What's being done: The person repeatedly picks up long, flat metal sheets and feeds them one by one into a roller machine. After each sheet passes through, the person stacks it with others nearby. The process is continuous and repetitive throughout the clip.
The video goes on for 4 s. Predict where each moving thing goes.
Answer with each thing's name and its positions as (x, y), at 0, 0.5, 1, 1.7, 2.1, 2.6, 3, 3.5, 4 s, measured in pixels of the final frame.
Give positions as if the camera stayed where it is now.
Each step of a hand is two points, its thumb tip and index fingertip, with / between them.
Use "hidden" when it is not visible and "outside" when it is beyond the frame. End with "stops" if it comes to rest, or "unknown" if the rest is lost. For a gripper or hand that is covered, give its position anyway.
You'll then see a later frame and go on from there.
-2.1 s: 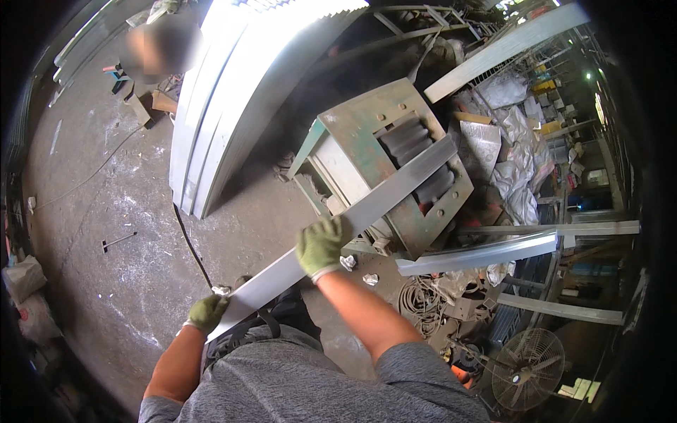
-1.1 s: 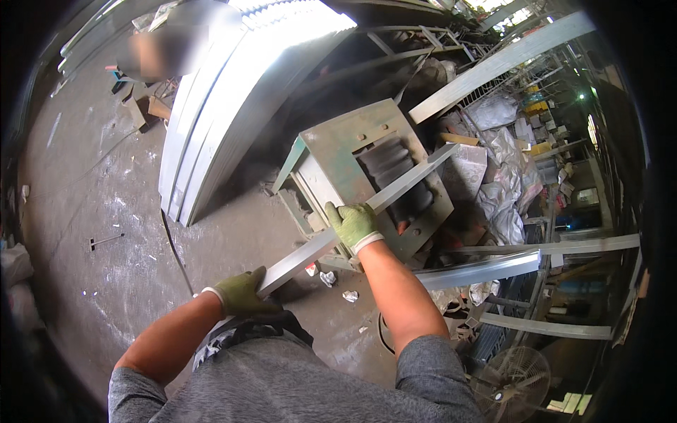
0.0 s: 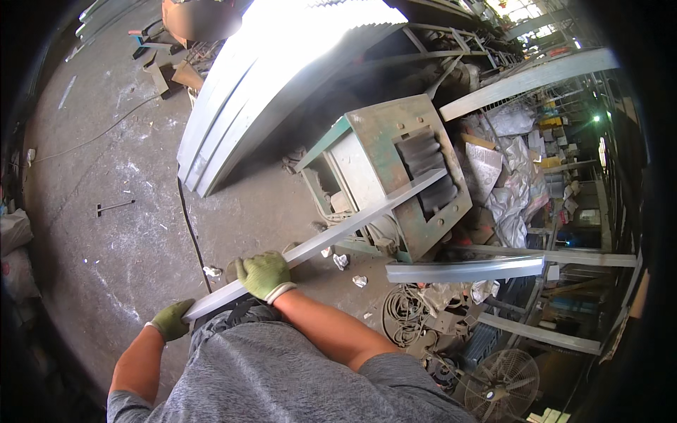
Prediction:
long flat silver metal strip: (311, 247) (365, 210) (354, 216) (372, 212) (347, 219) (308, 234) (330, 220) (350, 214) (306, 232)
left hand: (188, 317)/(195, 301) (275, 284)/(264, 258) (230, 294)/(230, 279) (320, 236)/(302, 241) (258, 256)/(250, 261) (185, 279)/(181, 290) (218, 264)/(213, 267) (246, 253)/(238, 259) (175, 291)/(172, 295)
right hand: (237, 262)/(248, 269) (338, 201)/(346, 214) (290, 229)/(298, 235) (376, 180)/(379, 189) (325, 202)/(331, 209) (243, 243)/(249, 248) (283, 222)/(289, 228) (311, 208)/(317, 216) (235, 249)/(237, 237)

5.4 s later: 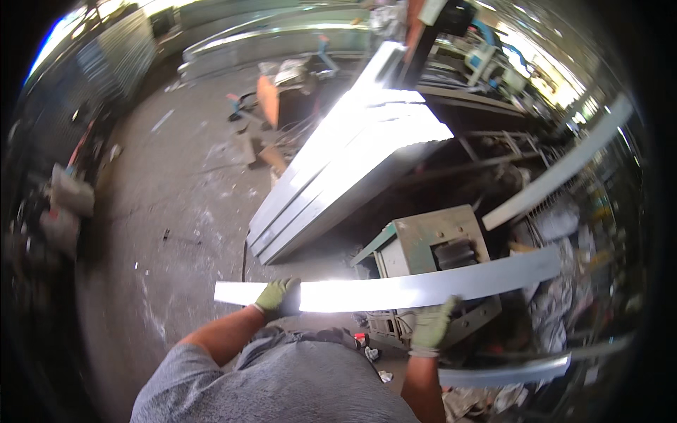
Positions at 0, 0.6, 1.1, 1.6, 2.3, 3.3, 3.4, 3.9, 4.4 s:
long flat silver metal strip: (381, 294) (349, 244) (316, 194) (306, 184) (312, 183) (319, 153) (317, 152) hidden hidden
left hand: (300, 303)/(296, 286) (305, 258)/(308, 230) (291, 218)/(286, 190) (289, 203)/(285, 181) (290, 202)/(286, 186) (314, 169)/(303, 152) (310, 175)/(296, 152) (251, 300)/(243, 290) (307, 277)/(306, 268)
right hand: (448, 302)/(442, 287) (392, 244)/(382, 239) (333, 187)/(337, 185) (317, 183)/(317, 186) (337, 276)/(337, 277) (336, 316)/(341, 313) (341, 317)/(345, 317) (355, 371)/(356, 371) (353, 392)/(354, 395)

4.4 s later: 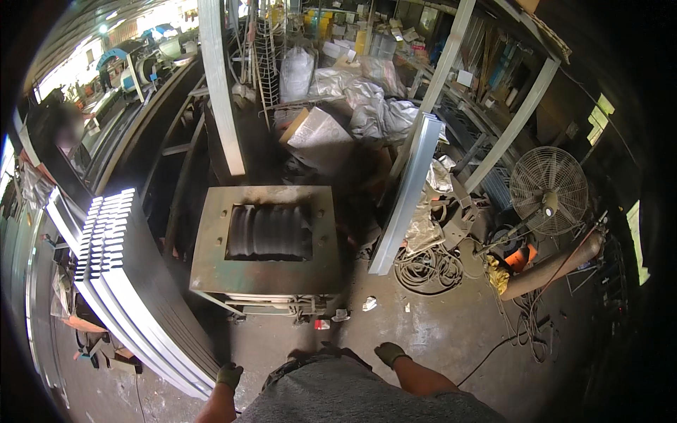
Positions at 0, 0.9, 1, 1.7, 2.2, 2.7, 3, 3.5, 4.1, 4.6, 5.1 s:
long flat silver metal strip: (410, 199) (414, 180) (414, 178) (428, 191) (423, 240) (294, 328) (276, 328) (274, 305) (269, 298) (272, 332) (274, 356)
left hand: (242, 369)/(234, 365) (292, 381)/(281, 386) (293, 380)/(283, 385) (304, 393)/(295, 396) (291, 397)/(273, 392) outside/(256, 421) (277, 413)/(264, 405) outside outside outside outside
right hand: (373, 350)/(379, 345) (405, 182)/(426, 179) (404, 180)/(427, 176) (417, 190)/(428, 185) (419, 235)/(423, 225) (316, 262)/(308, 258) (274, 301)/(269, 303) (270, 281)/(267, 282) (261, 269)/(269, 271) (264, 320)/(270, 315) (262, 380)/(275, 370)

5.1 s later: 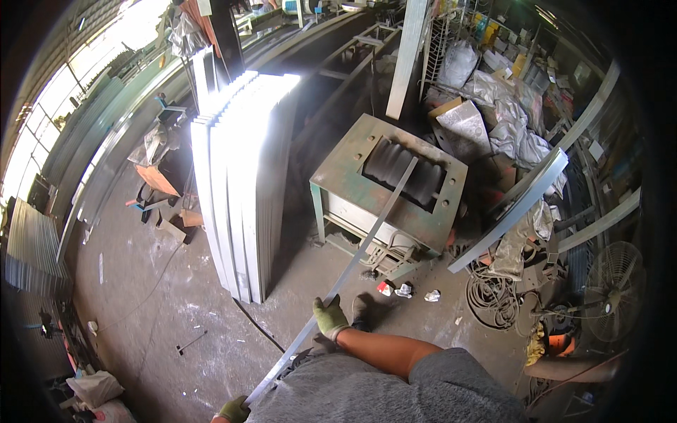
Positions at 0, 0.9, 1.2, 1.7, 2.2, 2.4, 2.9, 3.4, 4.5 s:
long flat silver metal strip: (341, 283) (410, 164) (422, 144) (434, 135) (400, 199) (384, 240) (351, 292) (376, 234) (372, 246)
left hand: (249, 402)/(248, 398) (370, 240)/(357, 248) (387, 209)/(376, 213) (393, 210)/(385, 215) (334, 316)/(327, 317) (308, 354)/(301, 354) (265, 407)/(261, 405) (303, 353)/(297, 348) (309, 334)/(305, 345)
right hand: (316, 298)/(331, 297) (400, 287)/(387, 299) (428, 333)/(433, 329) (411, 308)/(408, 314) (385, 277)/(382, 278) (380, 253)/(373, 259) (332, 307)/(333, 313) (374, 217)/(394, 206) (369, 217)/(372, 205)

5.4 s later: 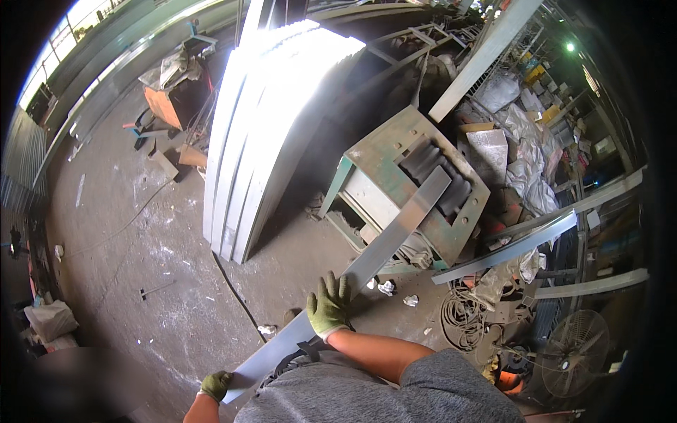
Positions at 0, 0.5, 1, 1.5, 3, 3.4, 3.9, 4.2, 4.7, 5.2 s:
long flat silver metal strip: (345, 286) (374, 246) (427, 186) (437, 177) (442, 173) (437, 182) (433, 179) (428, 184) (428, 194) (405, 225)
left hand: (230, 374)/(229, 377) (265, 345)/(254, 342) (378, 244)/(356, 246) (393, 239)/(369, 242) (419, 210)/(397, 212) (395, 242)/(374, 243) (381, 246)/(357, 249) (355, 277)/(331, 277) (387, 251)/(364, 256) (334, 294)/(320, 300)
right hand: (310, 298)/(321, 279) (357, 248)/(367, 227) (404, 209)/(415, 195) (412, 191)/(419, 179) (427, 173)/(432, 164) (408, 201)/(416, 187) (403, 200)/(409, 189) (400, 200)/(404, 189) (421, 178)/(423, 172) (389, 219)/(391, 214)

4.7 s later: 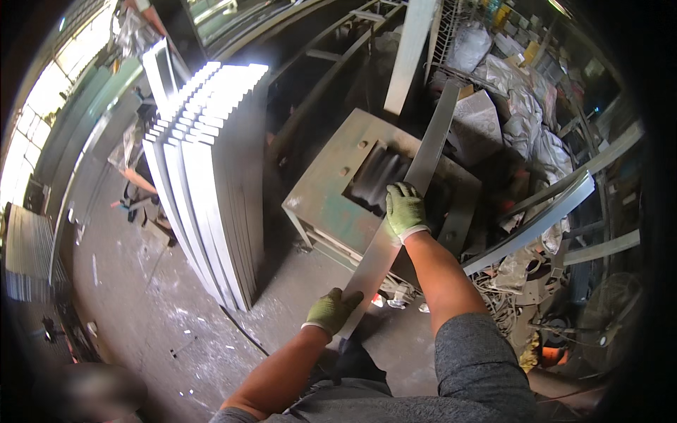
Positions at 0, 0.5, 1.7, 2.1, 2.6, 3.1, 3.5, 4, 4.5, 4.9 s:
long flat silver metal strip: (400, 215) (378, 259) (343, 297) (379, 243) (377, 243) (352, 285) (333, 307) (382, 231) (418, 153) (425, 140)
left hand: (360, 295)/(341, 301) (319, 343)/(312, 347) (268, 392)/(272, 396) (314, 366)/(303, 335) (304, 367)/(300, 347) (268, 402)/(269, 391) (248, 418)/(247, 408) (301, 353)/(297, 344) (368, 231)/(357, 231) (383, 213)/(374, 213)
right hand: (388, 196)/(389, 187) (358, 257)/(360, 250) (301, 342)/(302, 333) (347, 244)/(364, 249) (331, 256)/(348, 263) (283, 336)/(300, 339) (261, 382)/(275, 378) (335, 289)/(335, 281) (417, 350)/(418, 347) (419, 334)/(418, 332)

